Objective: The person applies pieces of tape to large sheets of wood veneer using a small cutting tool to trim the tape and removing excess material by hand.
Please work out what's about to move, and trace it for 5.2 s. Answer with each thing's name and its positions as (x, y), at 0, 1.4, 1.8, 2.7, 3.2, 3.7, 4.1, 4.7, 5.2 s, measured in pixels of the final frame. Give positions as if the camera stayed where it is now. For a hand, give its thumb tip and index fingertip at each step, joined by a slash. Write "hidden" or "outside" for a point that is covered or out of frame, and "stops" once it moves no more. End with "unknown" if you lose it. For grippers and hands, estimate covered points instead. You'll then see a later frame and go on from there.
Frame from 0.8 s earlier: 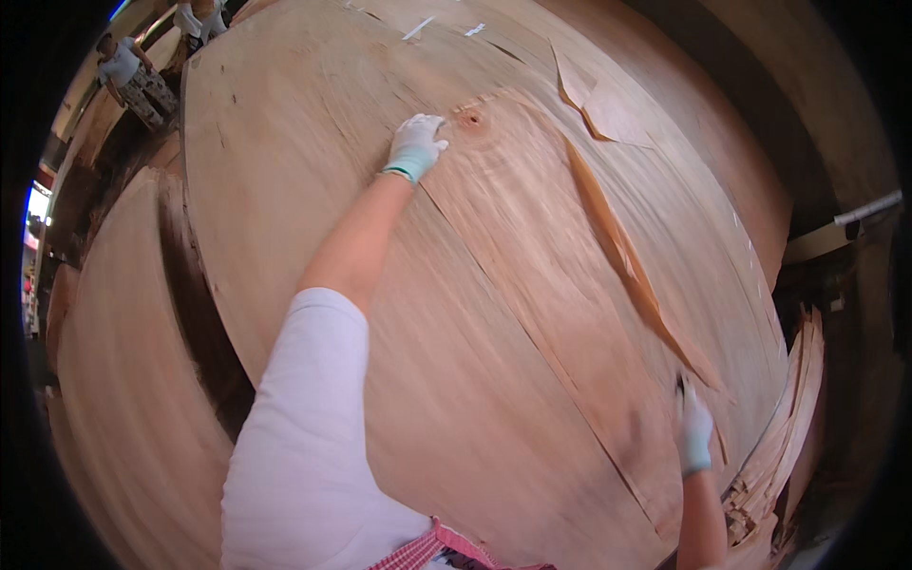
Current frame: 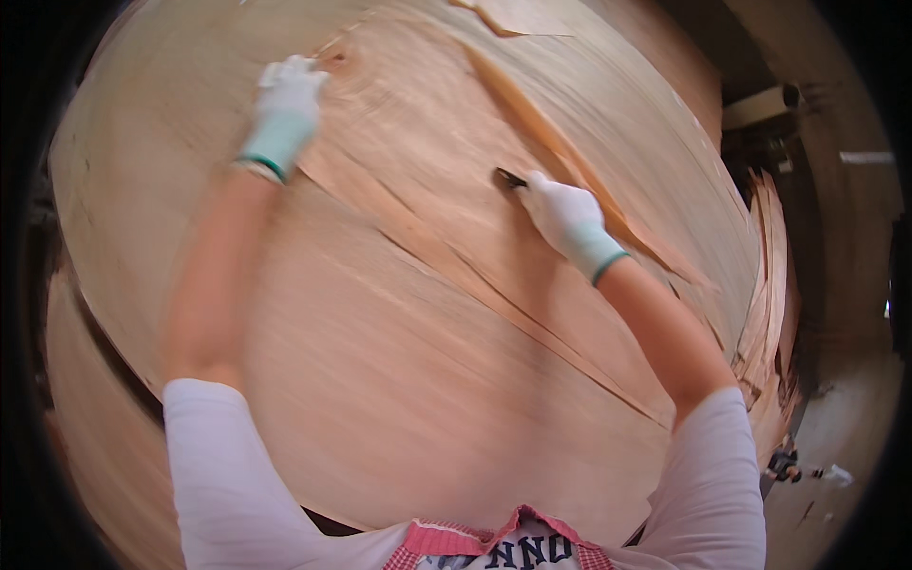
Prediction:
small black cutting tool: (510, 180) (683, 371) (714, 400) (692, 451) (617, 458) (579, 439) (591, 412) (650, 319) (630, 324)
jagged veneer offcut: hidden (703, 386) (703, 386) (714, 377) (406, 560) (273, 486) (299, 539) hidden hidden
long veneer strip with a knot: (477, 214) (537, 211) stops
left hand: (351, 102)/(347, 75) (662, 376)/(673, 357) (668, 396)/(677, 377) (708, 427)/(697, 404) (381, 512)/(365, 480) (265, 491)/(256, 482) (294, 485)/(276, 476) (378, 491)/(365, 472) (511, 252)/(500, 223)
right hand: (523, 191)/(536, 194) (685, 383)/(687, 383) (707, 405)/(710, 403) (689, 451)/(697, 447) (607, 463)/(618, 452) (566, 448)/(572, 434) (584, 420)/(584, 410) (638, 330)/(641, 330) (622, 333)/(631, 333)

